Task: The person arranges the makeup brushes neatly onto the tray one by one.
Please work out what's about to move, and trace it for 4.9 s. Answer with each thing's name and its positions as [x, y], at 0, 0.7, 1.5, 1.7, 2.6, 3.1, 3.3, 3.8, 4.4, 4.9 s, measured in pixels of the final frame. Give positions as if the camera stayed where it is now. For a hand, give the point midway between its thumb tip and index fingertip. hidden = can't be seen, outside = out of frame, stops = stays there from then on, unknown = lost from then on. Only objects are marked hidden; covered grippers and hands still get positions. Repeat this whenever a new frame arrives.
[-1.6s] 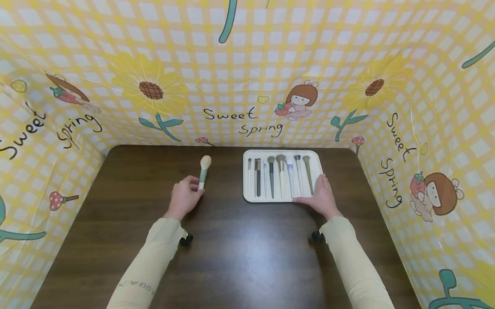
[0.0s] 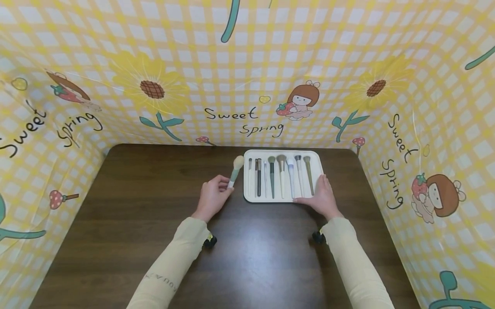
mint-green and white powder brush with cream bristles: [235, 172] [246, 170] [266, 179] [270, 179] [279, 172] [287, 173] [292, 173] [310, 172] [319, 175] [316, 176]
left hand: [224, 185] [234, 184] [250, 189] [249, 189] [257, 187] [251, 187] [250, 187] unknown

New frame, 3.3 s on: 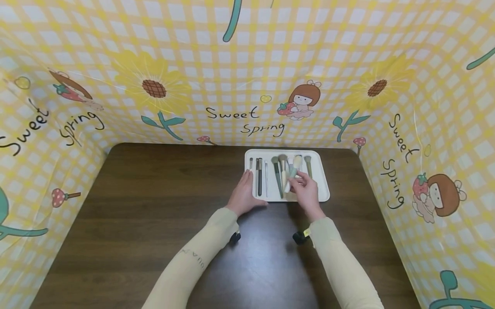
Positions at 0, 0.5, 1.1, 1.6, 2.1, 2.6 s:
mint-green and white powder brush with cream bristles: [293, 173] [311, 171] [319, 175] [317, 176] [317, 175] hidden
right hand: [283, 175] [301, 173] [311, 178] stops

